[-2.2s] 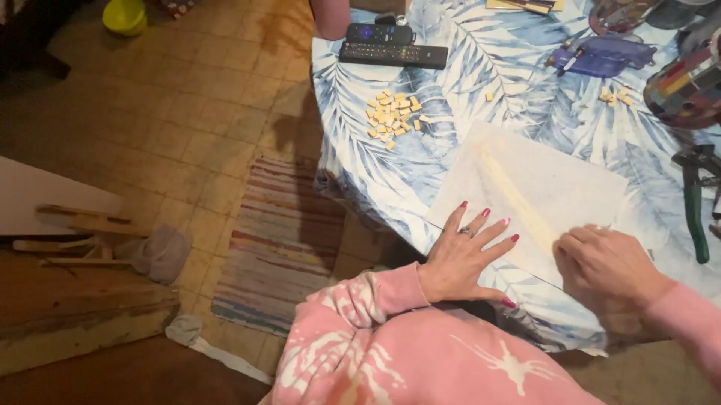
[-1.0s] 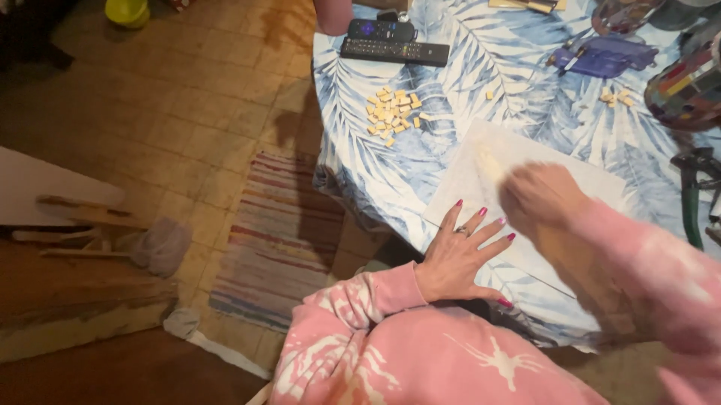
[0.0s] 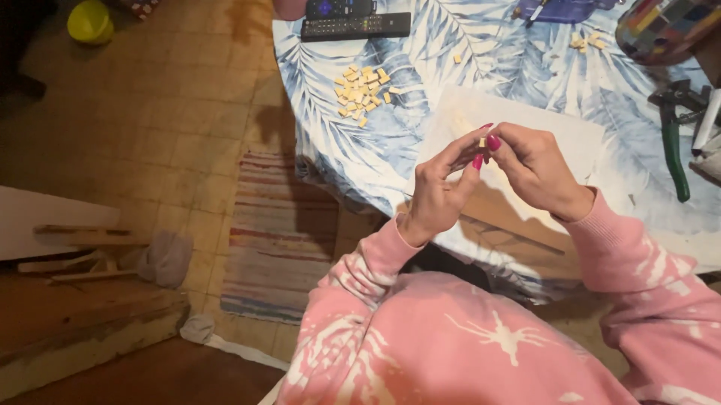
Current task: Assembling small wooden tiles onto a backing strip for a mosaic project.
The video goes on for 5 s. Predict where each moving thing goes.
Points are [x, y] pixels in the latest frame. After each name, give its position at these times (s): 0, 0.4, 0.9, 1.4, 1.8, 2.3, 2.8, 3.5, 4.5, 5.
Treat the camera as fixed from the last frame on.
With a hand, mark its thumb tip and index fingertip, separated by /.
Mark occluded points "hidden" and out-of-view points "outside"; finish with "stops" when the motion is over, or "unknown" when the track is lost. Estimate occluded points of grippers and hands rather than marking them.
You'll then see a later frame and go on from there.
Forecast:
left hand: [477, 163]/[485, 127] [475, 162]/[487, 133] [494, 250]/[503, 201] [493, 258]/[502, 204] stops
right hand: [490, 145]/[481, 145] [490, 150]/[485, 150] [525, 184]/[534, 185] [534, 199]/[534, 197] [474, 136]/[480, 137] [548, 207]/[554, 207] [526, 186]/[532, 184] [531, 185]/[537, 183] [539, 180]/[547, 182] [568, 197]/[575, 197]

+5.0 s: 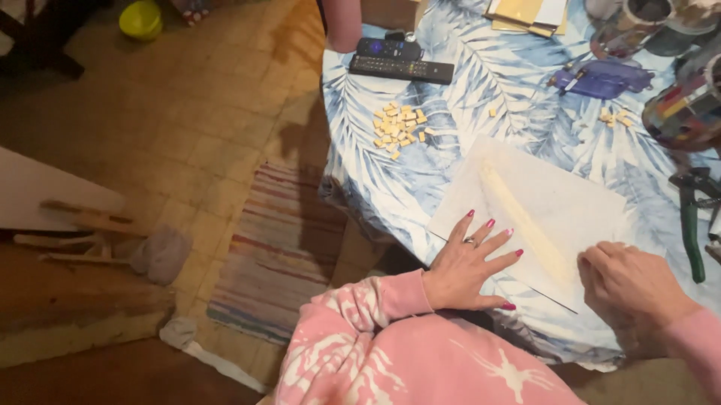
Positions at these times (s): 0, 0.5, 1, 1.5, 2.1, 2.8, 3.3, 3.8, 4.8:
small wooden tile: hidden [518, 199] [508, 193] [511, 193] [512, 149] [513, 110] stops
small wooden tile: [422, 137] [422, 137] [422, 137] [422, 137] [422, 137] [433, 130] [498, 170] [502, 209] [504, 213]
left hand: [504, 304]/[519, 253] [509, 208]/[525, 181] [498, 206]/[512, 179] [498, 208]/[513, 179] [462, 211]/[466, 186] [454, 211]/[459, 187] [470, 209]/[474, 179] [504, 219]/[502, 183] [500, 220]/[500, 196]
right hand: [584, 259]/[591, 259] [526, 201]/[521, 198] [515, 197]/[508, 197] [520, 208]/[505, 192] [515, 118]/[515, 113] [432, 143]/[432, 128] [495, 178]/[498, 168] [505, 196]/[496, 200] [506, 208]/[488, 204]

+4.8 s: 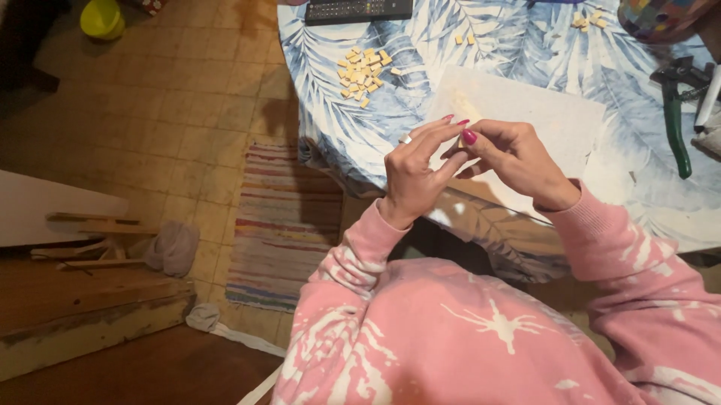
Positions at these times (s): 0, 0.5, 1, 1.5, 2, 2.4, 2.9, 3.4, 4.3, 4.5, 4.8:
small wooden tile: [462, 141] hidden hidden hidden hidden hidden hidden hidden [477, 108] stops
left hand: [464, 151]/[460, 124] [497, 195]/[492, 147] [496, 237]/[501, 179] [496, 242]/[500, 178] [493, 244]/[499, 180] [496, 245]/[500, 178] [495, 243]/[502, 178] [493, 244]/[500, 179] [479, 131]/[476, 80] [476, 132]/[479, 90] [476, 128]/[485, 95]
right hand: [471, 137]/[454, 137] [516, 158]/[517, 154] [492, 132]/[501, 136] [540, 194]/[541, 197] [485, 127]/[494, 130] [511, 160]/[517, 163] [537, 197]/[543, 198] [480, 131]/[490, 132] [485, 108]/[476, 117] [487, 112]/[483, 124] [486, 115]/[481, 123]

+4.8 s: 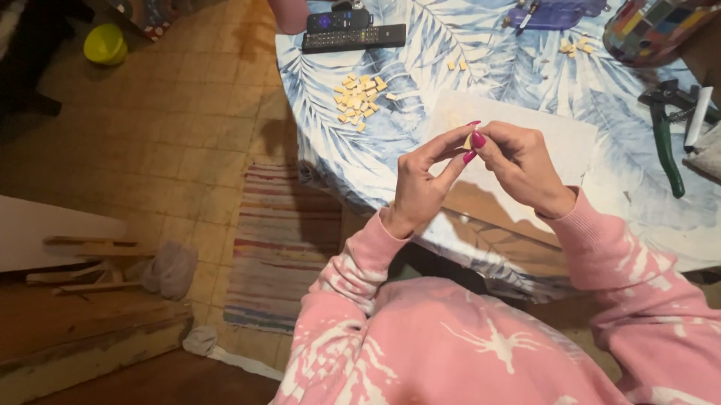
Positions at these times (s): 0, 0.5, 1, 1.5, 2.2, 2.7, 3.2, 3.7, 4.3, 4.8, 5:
left hand: [467, 155]/[474, 124] [470, 155]/[480, 127] [472, 158]/[480, 134] [499, 252]/[499, 206] [499, 264]/[498, 207] [497, 269]/[501, 210] [498, 270]/[501, 208] [498, 270]/[501, 209] [495, 267]/[498, 205] stops
right hand: [476, 143]/[472, 149] [481, 143]/[471, 146] [486, 141]/[483, 157] [530, 210]/[541, 210] [530, 203]/[535, 200] [467, 140]/[472, 140] [497, 169]/[503, 169] [555, 224]/[556, 219] [541, 206]/[544, 202] [488, 148]/[491, 151] [472, 142]/[484, 153]

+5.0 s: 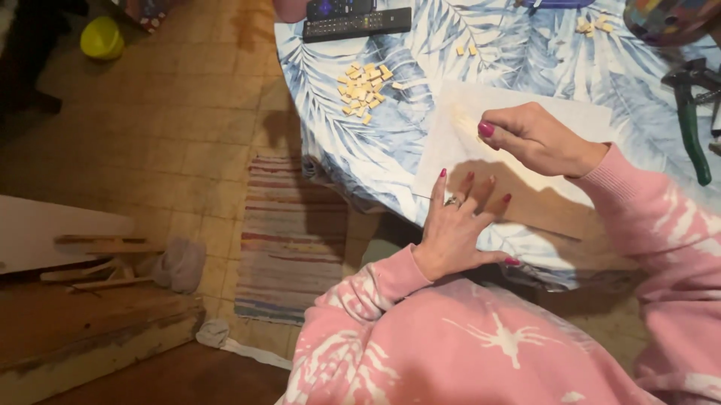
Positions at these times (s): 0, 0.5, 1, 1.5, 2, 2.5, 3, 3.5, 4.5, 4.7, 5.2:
small wooden tile: hidden hidden hidden hidden hidden hidden hidden [482, 150] [483, 156] [492, 166] hidden
left hand: [506, 260]/[508, 198] [507, 259]/[507, 198] [510, 263]/[511, 197] [509, 262]/[510, 197] [506, 263]/[510, 197] [508, 265]/[511, 199] [520, 241]/[513, 184] [480, 167]/[483, 129] [479, 167]/[480, 142] [486, 176]/[489, 145] [507, 245]/[509, 189]
right hand: [483, 132]/[497, 142] [530, 190]/[531, 183] [461, 127]/[465, 122] [552, 201]/[557, 201] [537, 183]/[543, 182] [478, 131]/[487, 131] [543, 210]/[555, 212] [491, 144]/[477, 149] [499, 154]/[485, 168] [499, 166]/[493, 165] [524, 182]/[536, 186]

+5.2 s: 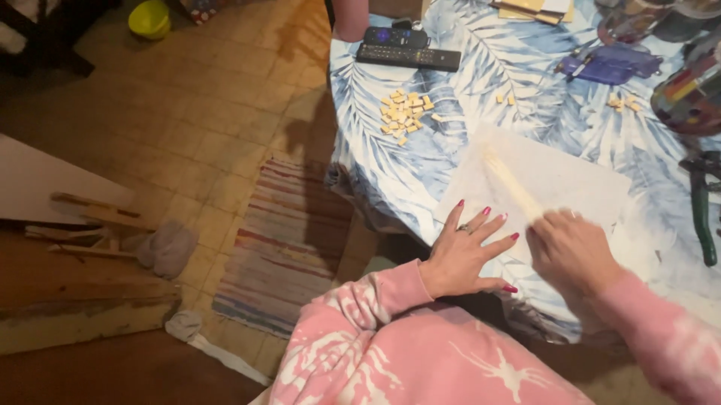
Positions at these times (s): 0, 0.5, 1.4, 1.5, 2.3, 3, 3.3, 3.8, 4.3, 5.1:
left hand: [506, 289]/[515, 236] [509, 294]/[516, 236] [508, 301]/[518, 237] [509, 299]/[519, 235] [505, 302]/[515, 236] [529, 246]/[523, 204] [520, 233]/[525, 210] [513, 239]/[525, 218] [515, 279]/[522, 239] [509, 311]/[520, 258]
right hand: [531, 232]/[541, 238] [538, 239]/[545, 241] [551, 264]/[559, 265] [527, 223]/[533, 224] [493, 182]/[499, 182] [535, 231]/[531, 242] [520, 228]/[507, 228] [527, 230]/[512, 238] [538, 240]/[538, 245] [505, 199]/[512, 204]

